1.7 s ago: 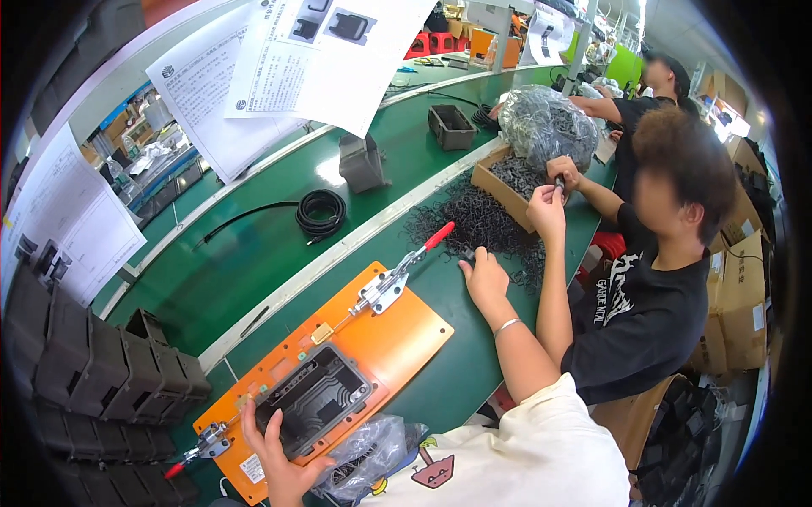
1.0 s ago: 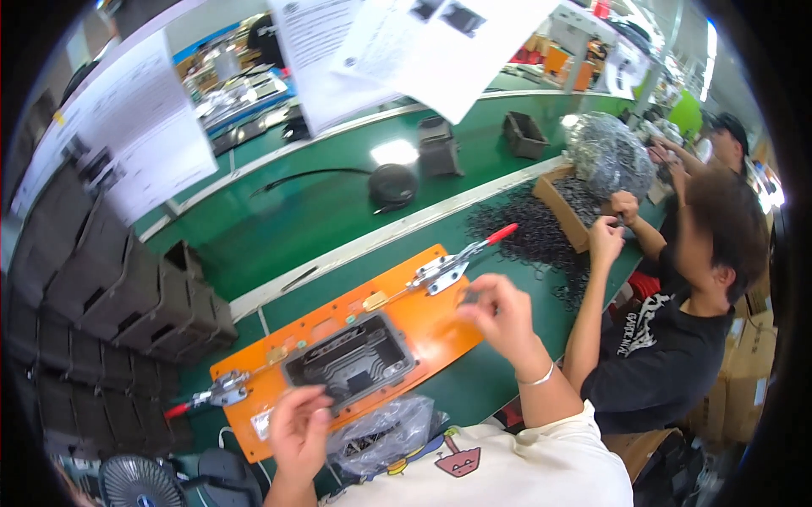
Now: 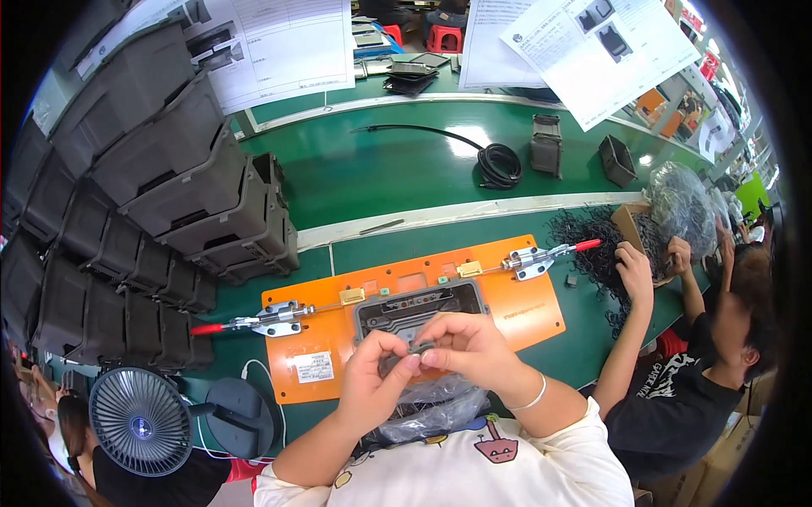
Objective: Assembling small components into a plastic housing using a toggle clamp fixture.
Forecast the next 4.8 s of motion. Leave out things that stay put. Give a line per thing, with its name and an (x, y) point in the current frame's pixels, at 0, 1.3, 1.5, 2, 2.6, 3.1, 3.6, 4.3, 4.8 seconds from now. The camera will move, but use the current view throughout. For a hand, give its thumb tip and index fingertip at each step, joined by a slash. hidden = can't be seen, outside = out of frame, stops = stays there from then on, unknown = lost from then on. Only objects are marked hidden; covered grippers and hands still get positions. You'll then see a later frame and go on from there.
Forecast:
small gray latch clip: (422, 347) (450, 269) stops
small gray latch clip: (393, 359) (374, 347) (374, 349) (384, 278) (373, 286) stops
left hand: (412, 361)/(405, 353) (380, 371)/(370, 305) (388, 373)/(365, 303) (391, 357)/(373, 339) (393, 356)/(386, 347) (413, 425)/(411, 420) (402, 425)/(409, 416) (355, 310)/(355, 294) (320, 331)/(314, 318)
right hand: (425, 355)/(417, 339) (410, 327)/(406, 307) (386, 355)/(378, 337) (381, 289)/(381, 275) (370, 291)/(378, 282) (448, 410)/(446, 405) (447, 400)/(438, 397) (463, 280)/(464, 268) (366, 304)/(364, 291)

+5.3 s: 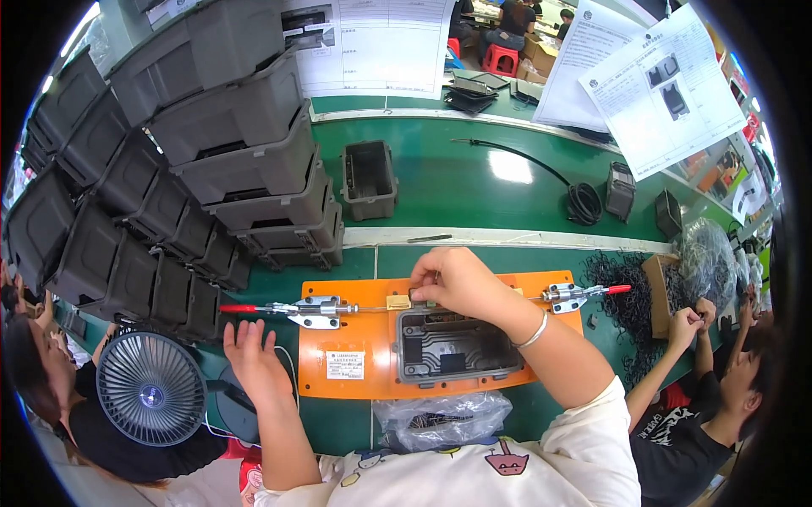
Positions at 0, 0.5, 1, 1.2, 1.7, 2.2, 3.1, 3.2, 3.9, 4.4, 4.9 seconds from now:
dark gray plastic housing: (458, 343) (458, 343) (458, 343) (458, 343) (458, 343) (458, 343) (474, 356) (471, 356) (500, 241) (519, 161) (519, 161)
dark gray plastic housing: (369, 179) (369, 179) (369, 179) (369, 179) (369, 179) (369, 179) (369, 179) (369, 179) (369, 179) (369, 179) (502, 268)
red-handled toggle clamp: (289, 309) (280, 305) (340, 308) (337, 299) (291, 310) stops
small gray latch clip: (495, 290) (495, 290) (495, 290) (495, 290) (495, 290) (495, 290) (537, 289) (538, 288) (535, 181) hidden hidden
small gray latch clip: (417, 294) (416, 294) (414, 294) (418, 292) hidden hidden (449, 321) (455, 325) (446, 196) hidden hidden
left hand: (251, 326)/(229, 320) (217, 296)/(214, 283) (322, 273)/(314, 289) (359, 282)/(343, 296) (465, 322)/(456, 275) (474, 323)/(468, 273) (433, 397)/(400, 408) (439, 401)/(404, 413) (434, 339)/(423, 325) (438, 343)/(429, 338) (396, 384)/(347, 318)
right hand: (412, 297)/(416, 285) (417, 304)/(423, 285) (414, 306)/(421, 290) (421, 300)/(430, 278) (642, 268)/(626, 270) (525, 282)/(518, 258) (529, 337)/(541, 329) (527, 335)/(536, 326) (556, 223)/(571, 228) (463, 199)/(455, 176) (415, 332)/(418, 318)

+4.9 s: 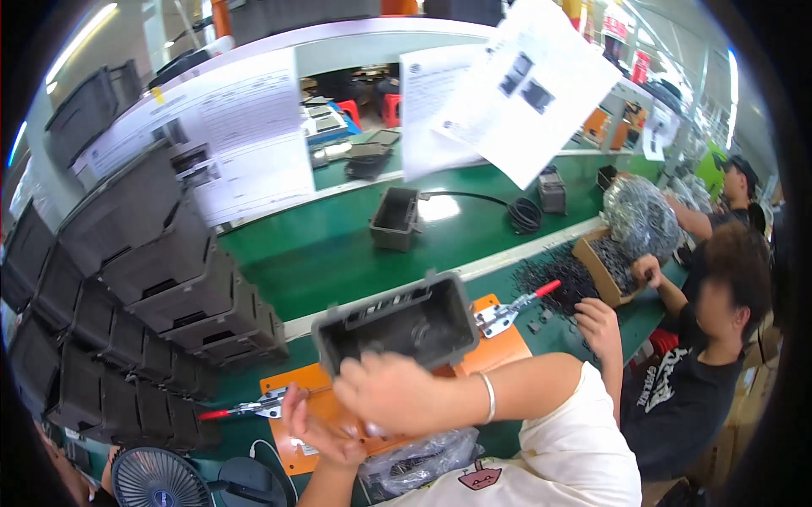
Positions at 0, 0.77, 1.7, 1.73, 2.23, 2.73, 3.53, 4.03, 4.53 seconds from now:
dark gray plastic housing: (396, 327) (411, 387) stops
small gray latch clip: (534, 326) (534, 326) (469, 395) (458, 400) (431, 397) (449, 370) (423, 336) (417, 338) hidden
small gray latch clip: hidden (546, 325) (455, 400) (451, 404) (389, 403) (372, 414) (376, 416) (359, 410) (340, 407)
left hand: (356, 443)/(299, 400) (350, 463)/(325, 395) (415, 413)/(413, 397) (430, 414)/(427, 394) (381, 404)/(379, 395) (382, 422)/(380, 412) (379, 419)/(384, 408) (357, 419)/(360, 406) (333, 415)/(329, 400)
right hand: (361, 396)/(358, 384) (374, 443)/(384, 417) (461, 407)/(468, 386) (448, 411)/(455, 390) (431, 402)/(432, 394) (450, 379)/(445, 365) (423, 333)/(422, 327) (417, 340)/(421, 330) (418, 359)/(420, 337)

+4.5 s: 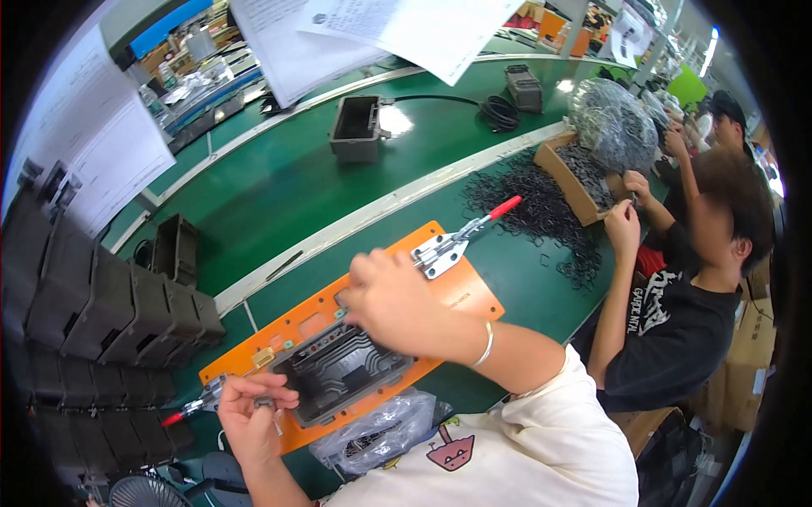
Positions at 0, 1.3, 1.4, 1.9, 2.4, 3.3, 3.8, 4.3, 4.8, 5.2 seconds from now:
small gray latch clip: (264, 403) (269, 348) stops
left hand: (269, 405)/(257, 392) (272, 343)/(274, 334) (272, 342)/(274, 334) (271, 345)/(268, 337) (290, 366)/(277, 341) (356, 453)/(358, 447) (258, 369)/(254, 365) (191, 416)/(182, 410) (130, 428)/(143, 416) (213, 366)/(215, 381)
right hand: (348, 321)/(344, 295) (351, 431)/(363, 403) (350, 432)/(364, 405) (349, 431)/(359, 403) (350, 343)/(344, 285) (389, 430)/(377, 428) (383, 300)/(371, 283) (326, 331)/(315, 304) (289, 349)/(284, 329) (285, 352)/(284, 331)

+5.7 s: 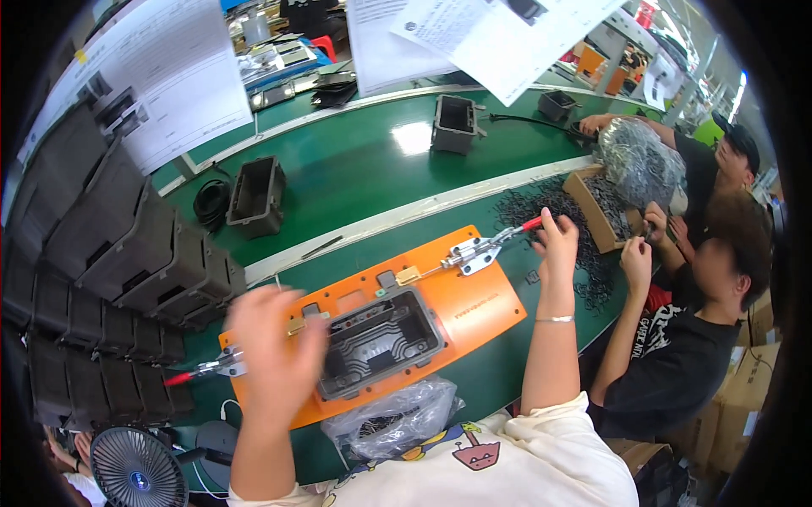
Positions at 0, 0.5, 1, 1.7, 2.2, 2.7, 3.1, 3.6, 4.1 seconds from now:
red-handled toggle clamp: (211, 369) (211, 369) (211, 369) (211, 369) (228, 367) (219, 351) (246, 349) (210, 370) (210, 370)
small gray latch clip: (386, 279) (386, 279) (386, 279) (386, 279) (386, 279) (386, 279) (386, 279) (386, 279) (434, 262)
small gray latch clip: (311, 311) (311, 311) (311, 311) (311, 311) (309, 315) (312, 313) (314, 313) (313, 317) (356, 328)
left hand: (304, 328)/(281, 306) (391, 303)/(369, 266) (317, 375)/(287, 383) (268, 365)/(258, 373) (164, 385)/(172, 378) (199, 332)/(207, 351) (262, 324)/(253, 347) (210, 380)/(203, 388) (347, 405)/(315, 428)
right hand: (541, 204)/(545, 211) (404, 279)/(405, 222) (426, 320)/(440, 287) (353, 299)/(359, 285) (324, 322)/(323, 306) (326, 322)/(324, 309) (325, 321)/(322, 307) (383, 310)/(407, 278) (433, 309)/(424, 293)

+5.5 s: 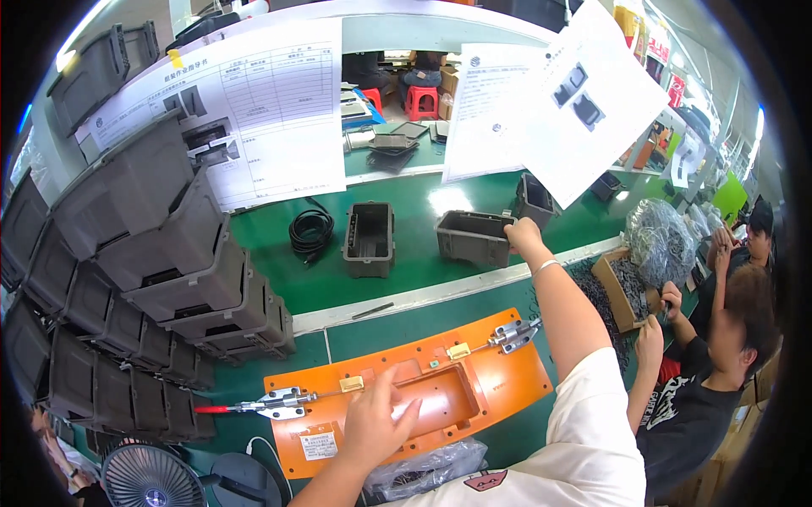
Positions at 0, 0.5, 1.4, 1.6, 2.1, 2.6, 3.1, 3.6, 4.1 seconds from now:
dark gray plastic housing: (369, 238) (364, 242) (414, 402) (413, 399) (415, 395) (412, 396) (418, 403) stops
small gray latch clip: hidden hidden (585, 350) (563, 346) (570, 354) (540, 392) (461, 433) (471, 401) (479, 369)
small gray latch clip: hidden hidden hidden hidden hidden (528, 396) (421, 436) (392, 443) (367, 436)
left hand: (417, 405)/(395, 368) (411, 408)/(382, 370) (340, 424)/(333, 402) (344, 418)/(335, 387) (344, 400)/(338, 360) (347, 395)/(329, 365) (414, 439)/(412, 429) (379, 445)/(381, 436) (375, 434)/(368, 422)
right hand: (501, 225)/(511, 224) (370, 267)/(366, 260) (523, 365)/(529, 355) (545, 351)/(567, 339) (556, 349)/(557, 350) (535, 391)/(525, 380) (445, 447)/(436, 427) (446, 451)/(440, 443) (472, 371)/(463, 353)

